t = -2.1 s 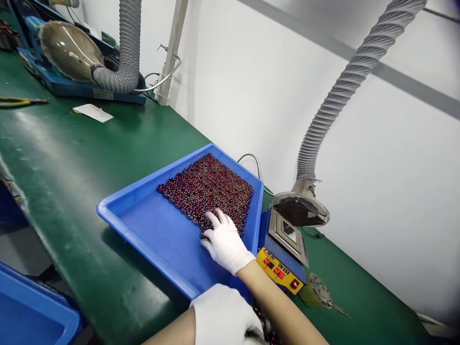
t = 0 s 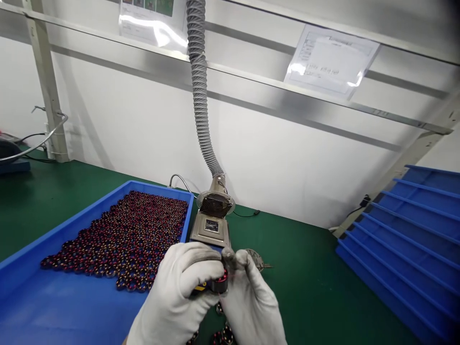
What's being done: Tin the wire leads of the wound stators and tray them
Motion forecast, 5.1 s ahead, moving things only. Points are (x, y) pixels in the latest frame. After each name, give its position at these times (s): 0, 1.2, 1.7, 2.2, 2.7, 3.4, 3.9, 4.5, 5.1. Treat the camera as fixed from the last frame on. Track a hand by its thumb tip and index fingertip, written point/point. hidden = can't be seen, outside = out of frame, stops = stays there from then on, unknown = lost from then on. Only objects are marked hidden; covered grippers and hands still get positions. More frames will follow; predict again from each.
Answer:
wound stator ring with red coils: (219, 282) (222, 272) (212, 284) (215, 278) (218, 277) (220, 275) (213, 280) (207, 280) (209, 278)
left hand: (222, 282)/(224, 274) (203, 266)/(207, 254) (206, 265)/(208, 270) (207, 275)/(213, 276) (207, 275)/(216, 279) (199, 248)/(196, 241) (209, 260)/(205, 244) (201, 252)/(199, 246) (197, 248)/(196, 239)
right hand: (246, 259)/(240, 265) (230, 271)/(222, 261) (219, 279)/(213, 264) (221, 279)/(215, 262) (222, 277)/(219, 261) (215, 278)/(223, 281) (211, 281)/(220, 288) (205, 283)/(210, 290) (207, 284)/(213, 290)

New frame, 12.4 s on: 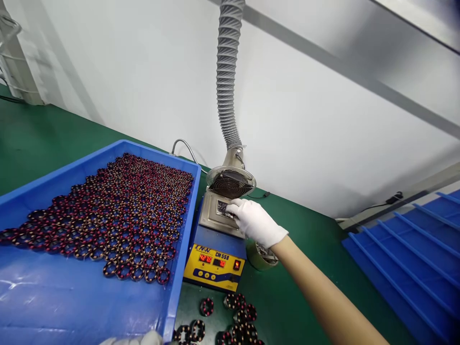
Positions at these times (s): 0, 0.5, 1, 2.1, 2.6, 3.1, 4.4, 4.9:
wound stator ring with red coils: (230, 210) (260, 191) (246, 226) (129, 285) (86, 274) (83, 261) hidden hidden
wound stator ring with red coils: hidden hidden hidden hidden hidden hidden outside (307, 329)
right hand: (236, 214)/(229, 215) (252, 192)/(252, 184) (241, 229)/(238, 212) (117, 287)/(111, 288) (88, 279)/(89, 280) (85, 268)/(77, 250) outside/(369, 344) outside/(295, 334)

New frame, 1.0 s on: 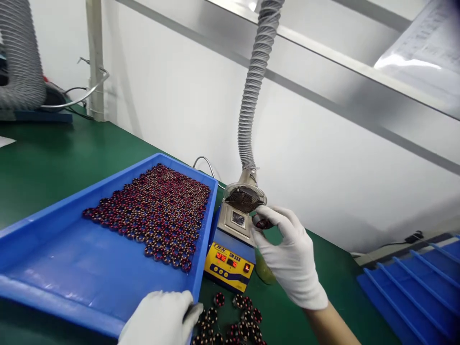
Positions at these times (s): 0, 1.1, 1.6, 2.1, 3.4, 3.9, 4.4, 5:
wound stator ring with red coils: (262, 220) (172, 258) (136, 249) (136, 239) hidden hidden hidden hidden
wound stator ring with red coils: hidden hidden hidden hidden (327, 296) (297, 274) (305, 294) (297, 286)
left hand: (190, 303)/(186, 321) (192, 302)/(183, 315) (190, 306)/(182, 316) (192, 304)/(182, 318) (281, 288)/(321, 277) (271, 274)/(284, 260) (319, 310)/(304, 290) (275, 272)/(296, 267)
right hand: (259, 223)/(258, 210) (165, 257)/(160, 258) (139, 252)/(137, 254) (137, 244)/(132, 230) (308, 291)/(332, 287) (277, 307)/(289, 264) (344, 317)/(314, 296) (309, 281)/(282, 261)

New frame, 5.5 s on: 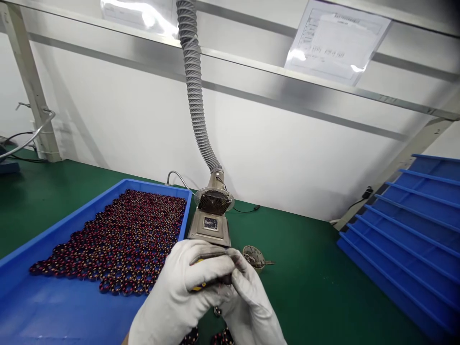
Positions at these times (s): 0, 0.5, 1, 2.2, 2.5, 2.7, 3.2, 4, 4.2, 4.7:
wound stator ring with red coils: (226, 278) (226, 273) (227, 268) (219, 275) (218, 280) (221, 285) (226, 282) (222, 268) (223, 271) (221, 278)
left hand: (229, 284)/(237, 264) (222, 273)/(228, 269) (209, 280)/(227, 246) (195, 261)/(196, 250) (209, 274)/(217, 279) (211, 281)/(218, 285) (218, 279)/(225, 275) (199, 267)/(206, 271) (217, 264)/(215, 240) (217, 264)/(216, 251)
right hand: (230, 270)/(223, 258) (222, 267)/(223, 257) (241, 264)/(231, 255) (226, 270)/(219, 262) (225, 273)/(223, 261) (229, 280)/(228, 269) (233, 277)/(234, 270) (222, 271)/(236, 281) (212, 280)/(229, 296) (218, 281)/(222, 302)

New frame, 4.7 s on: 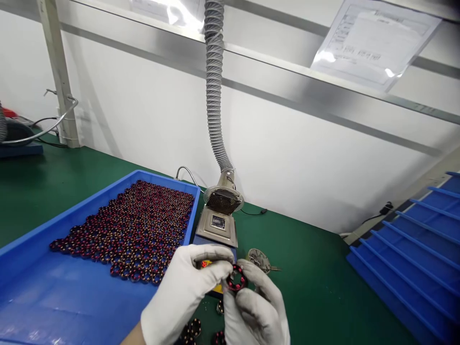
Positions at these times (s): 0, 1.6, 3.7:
wound stator ring with red coils: (236, 278) (234, 276) (225, 210)
left hand: (233, 264)/(232, 251) (215, 245)/(221, 249) unknown
right hand: (232, 281)/(235, 303) (228, 277)/(235, 306) (218, 210)/(218, 211)

